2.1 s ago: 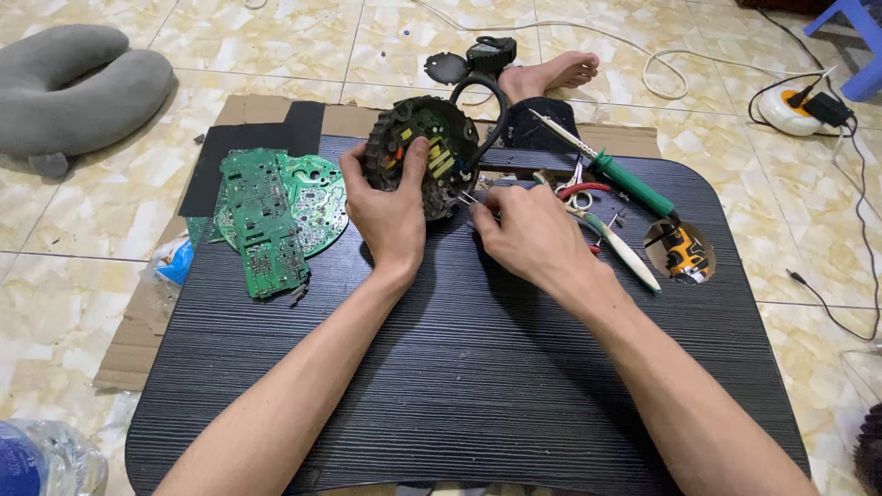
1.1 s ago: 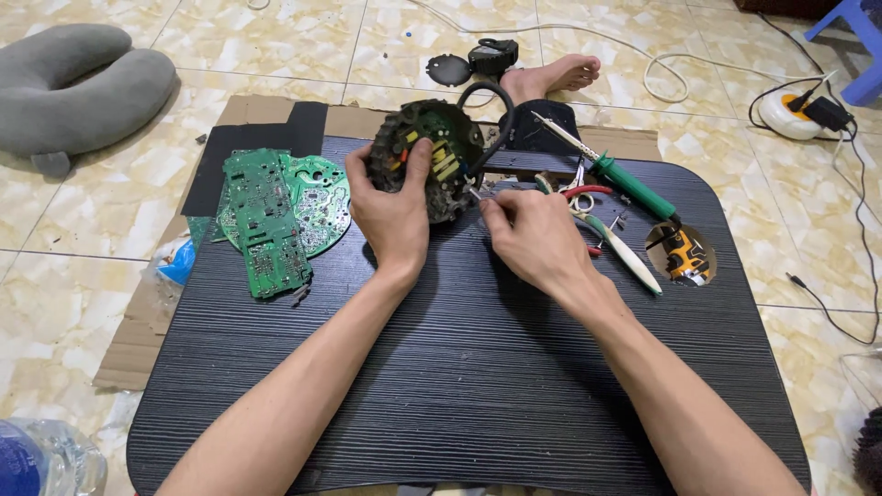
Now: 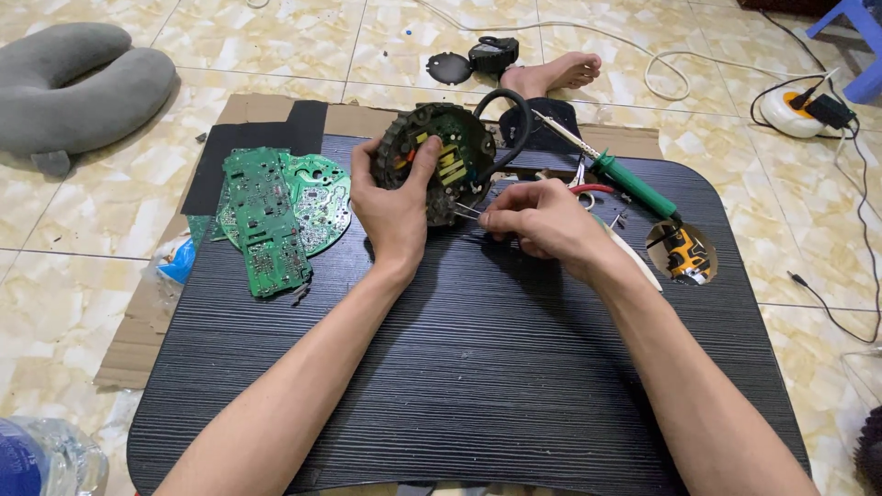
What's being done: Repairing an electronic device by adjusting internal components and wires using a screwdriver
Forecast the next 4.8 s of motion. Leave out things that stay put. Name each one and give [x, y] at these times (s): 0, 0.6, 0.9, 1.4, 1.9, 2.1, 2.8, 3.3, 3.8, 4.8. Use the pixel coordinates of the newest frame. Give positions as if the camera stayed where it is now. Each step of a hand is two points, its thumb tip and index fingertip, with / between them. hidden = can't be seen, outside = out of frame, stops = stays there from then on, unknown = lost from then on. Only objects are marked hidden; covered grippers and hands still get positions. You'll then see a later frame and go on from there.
metal tweezers: [471, 212] [468, 202] [474, 203] [474, 203] [475, 204] [476, 200] [473, 196] [511, 171] [481, 203] [490, 210]
left hand: [439, 138]/[393, 142] [418, 139]/[376, 153] [431, 135]/[398, 141] [421, 138]/[392, 146] [421, 140]/[400, 147] [421, 142]/[400, 152] [416, 142]/[395, 150] [413, 140]/[393, 152] [434, 146]/[394, 147] [457, 158]/[410, 151]
right hand: [487, 222]/[488, 223] [478, 221]/[479, 217] [481, 218]/[483, 216] [486, 216]/[488, 216] [482, 216]/[487, 217] [482, 212]/[488, 215] [484, 205]/[484, 214] [512, 189]/[511, 193] [495, 217]/[496, 214] [507, 224]/[508, 231]

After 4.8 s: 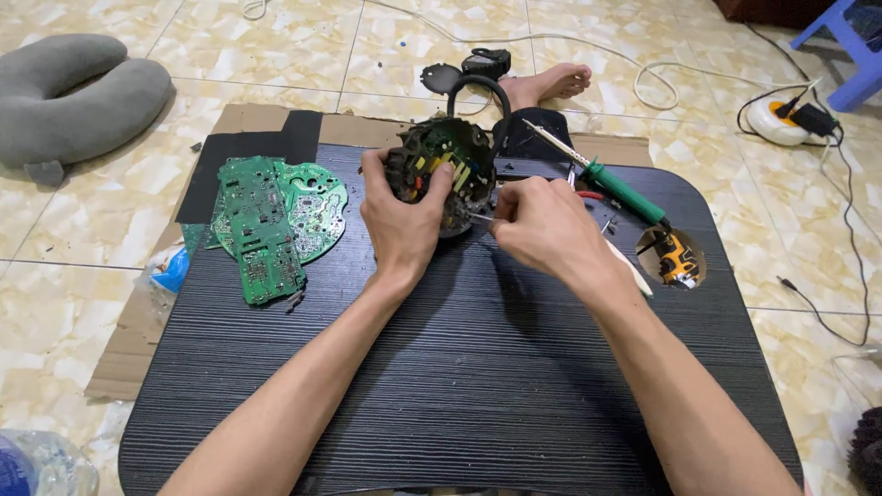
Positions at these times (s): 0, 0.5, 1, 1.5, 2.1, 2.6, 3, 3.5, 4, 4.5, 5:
metal tweezers: [484, 218] [476, 212] [475, 212] [472, 214] [482, 197] [479, 203] [480, 202] [476, 202] [516, 188] [487, 206] [492, 213]
left hand: [451, 167]/[404, 160] [443, 161]/[394, 160] [434, 158]/[388, 162] [426, 157]/[382, 164] [427, 166]/[386, 178] [423, 164]/[382, 180] [430, 166]/[388, 179] [430, 166]/[388, 176] [428, 166]/[386, 175] [425, 175]/[390, 155] [438, 182]/[408, 165]
right hand: [500, 231]/[502, 238] [490, 227]/[492, 229] [482, 226]/[484, 229] [480, 231]/[480, 235] [488, 217]/[487, 222] [480, 220]/[480, 227] [483, 217]/[486, 222] [486, 214]/[491, 219] [510, 190]/[513, 197] [497, 226]/[498, 223] [509, 230]/[508, 232]

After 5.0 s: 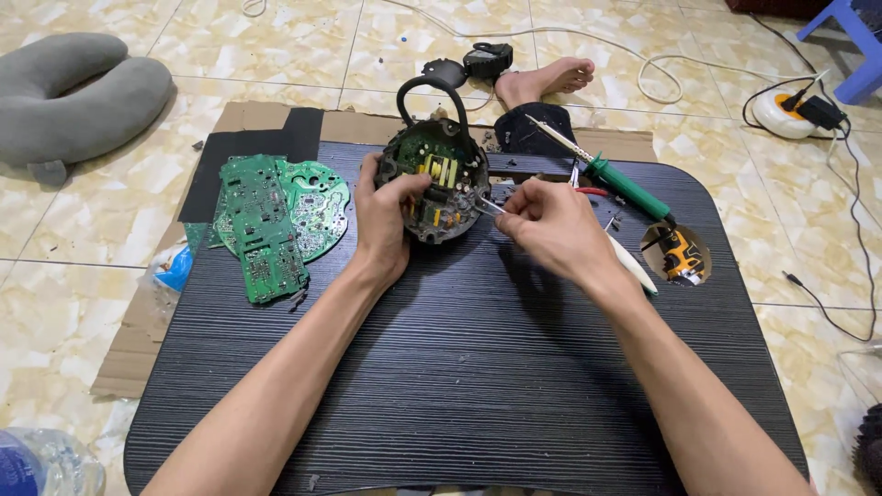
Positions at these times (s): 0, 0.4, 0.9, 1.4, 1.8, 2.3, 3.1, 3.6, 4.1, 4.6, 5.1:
metal tweezers: [492, 208] [487, 201] [479, 201] [481, 189] [485, 185] [485, 183] [500, 169] [491, 170] [491, 180] [490, 197] [484, 188]
left hand: [437, 176]/[407, 160] [440, 169]/[415, 162] [427, 169]/[401, 162] [436, 183]/[417, 157] [430, 178]/[410, 147] [432, 177]/[406, 146] [410, 166]/[417, 171] [421, 169]/[414, 181] [422, 178]/[407, 161] [421, 183]/[399, 156] [425, 186]/[405, 160]
right hand: [509, 225]/[508, 227] [494, 219]/[495, 216] [486, 213]/[486, 213] [490, 203]/[491, 199] [496, 202]/[495, 203] [490, 199]/[491, 198] [500, 186]/[495, 187] [494, 187]/[493, 188] [497, 191]/[497, 193] [496, 201]/[499, 207] [482, 205]/[487, 204]

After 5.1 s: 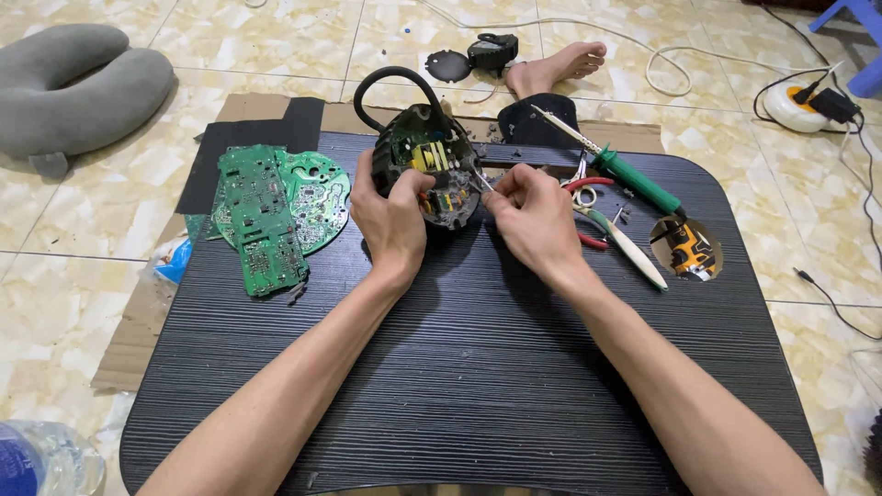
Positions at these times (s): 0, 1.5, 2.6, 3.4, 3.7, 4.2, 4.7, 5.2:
metal tweezers: [485, 183] [484, 173] [486, 180] [483, 177] [493, 164] [488, 180] stops
left hand: [424, 181]/[404, 155] [435, 203]/[411, 163] [430, 202]/[397, 156] [431, 199]/[399, 162] [428, 196]/[396, 164] [427, 202]/[398, 157] [417, 197]/[412, 164] [428, 201]/[397, 153]
right hand: [483, 200]/[488, 199] [486, 190]/[492, 197] [487, 192]/[495, 198] [484, 191]/[491, 196] [492, 182]/[497, 190] [489, 189]/[499, 202] [500, 200]/[508, 202] [497, 200]/[508, 201]

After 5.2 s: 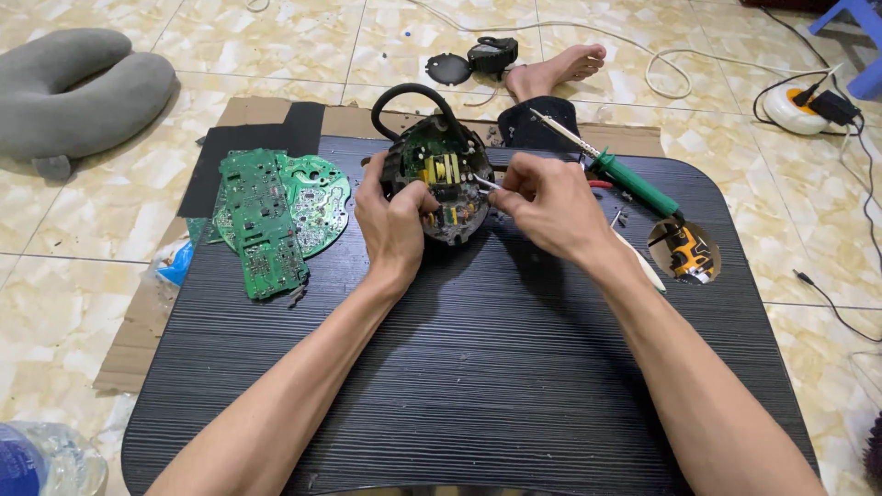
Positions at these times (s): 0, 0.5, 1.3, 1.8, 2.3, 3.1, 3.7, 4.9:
metal tweezers: [488, 185] [490, 188] [491, 192] [490, 189] [485, 196] [477, 197] [473, 196] [483, 192]
left hand: [427, 203]/[397, 156] [419, 198]/[414, 167] [430, 204]/[407, 154] [431, 202]/[403, 156] [425, 203]/[406, 164] [425, 177]/[400, 150] [434, 188]/[408, 161] [423, 188]/[396, 156]
right hand: [496, 202]/[507, 204] [504, 202]/[516, 205] [511, 209]/[508, 201] [508, 211]/[504, 204] [496, 218]/[496, 208] [497, 213]/[497, 205] [489, 206]/[489, 206] [501, 207]/[503, 203]

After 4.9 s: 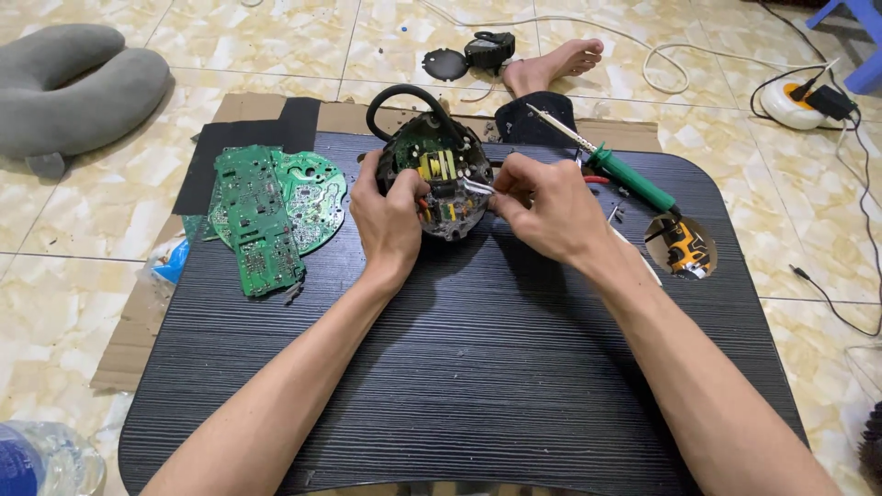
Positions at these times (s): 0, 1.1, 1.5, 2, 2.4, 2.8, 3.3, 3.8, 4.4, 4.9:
right hand: [498, 203]/[500, 198] [487, 205]/[488, 203] [499, 204]/[493, 203] [483, 207]/[487, 202] [479, 200]/[481, 199] [480, 207]/[478, 203] [484, 192]/[478, 185] [482, 194]/[481, 196] [486, 193]/[481, 191] [479, 192]/[480, 193]

